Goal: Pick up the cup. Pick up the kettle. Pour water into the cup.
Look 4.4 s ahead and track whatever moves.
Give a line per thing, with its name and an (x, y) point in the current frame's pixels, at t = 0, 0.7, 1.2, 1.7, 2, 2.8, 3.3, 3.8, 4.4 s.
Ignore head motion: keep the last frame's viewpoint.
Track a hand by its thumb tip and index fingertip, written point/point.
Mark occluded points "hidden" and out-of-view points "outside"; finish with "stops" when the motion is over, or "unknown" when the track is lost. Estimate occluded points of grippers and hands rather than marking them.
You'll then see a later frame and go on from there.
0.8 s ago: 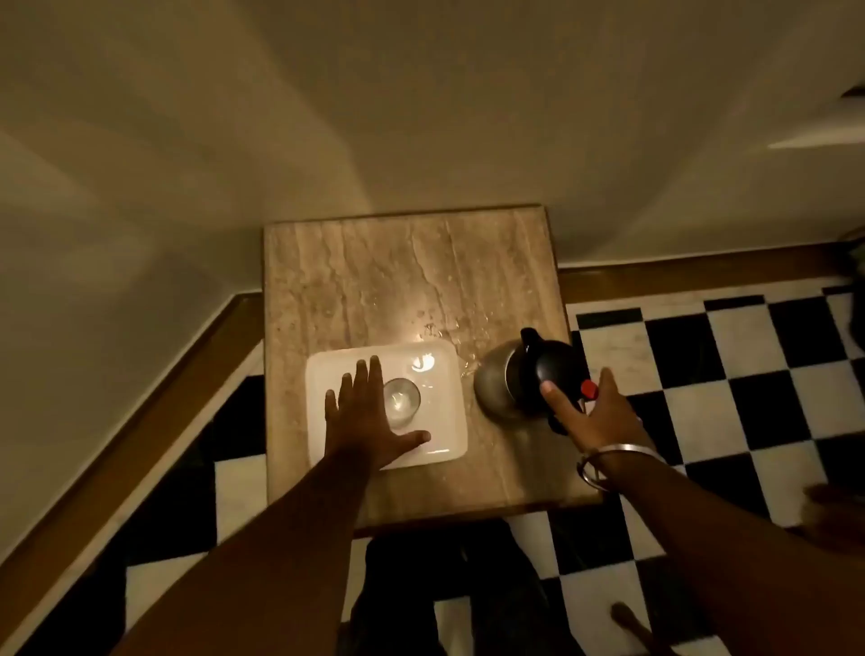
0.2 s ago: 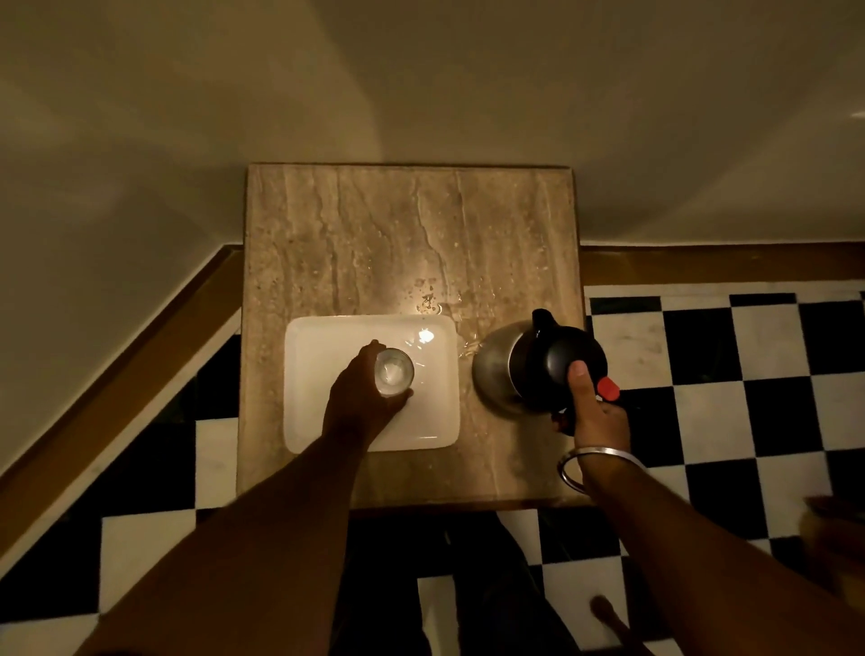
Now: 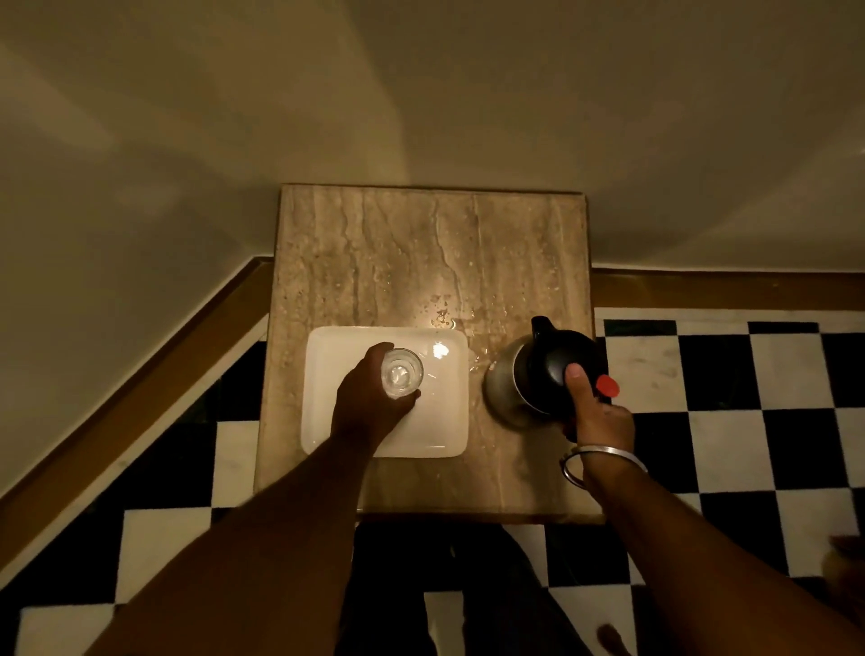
small clear glass cup: (400, 373) (383, 369) (243, 356) hidden hidden hidden hidden hidden hidden
steel kettle with black lid and red button: (543, 379) outside hidden hidden hidden hidden hidden hidden hidden
left hand: (421, 397)/(390, 348) (436, 418)/(376, 315) (352, 454)/(222, 214) unknown
right hand: (568, 366)/(562, 400) outside unknown

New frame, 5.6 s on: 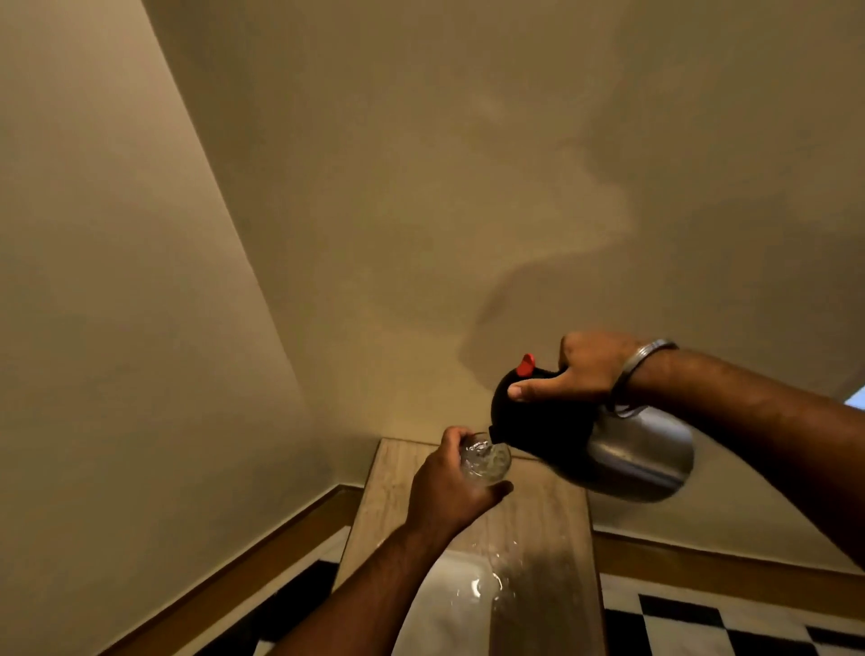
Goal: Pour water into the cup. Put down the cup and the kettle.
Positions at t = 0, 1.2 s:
small clear glass cup: (484, 460) (415, 583)
steel kettle with black lid and red button: (592, 438) (530, 591)
left hand: (517, 488)/(476, 436) (430, 604)/(410, 563)
right hand: (509, 393)/(582, 395) (557, 600)/(538, 614)

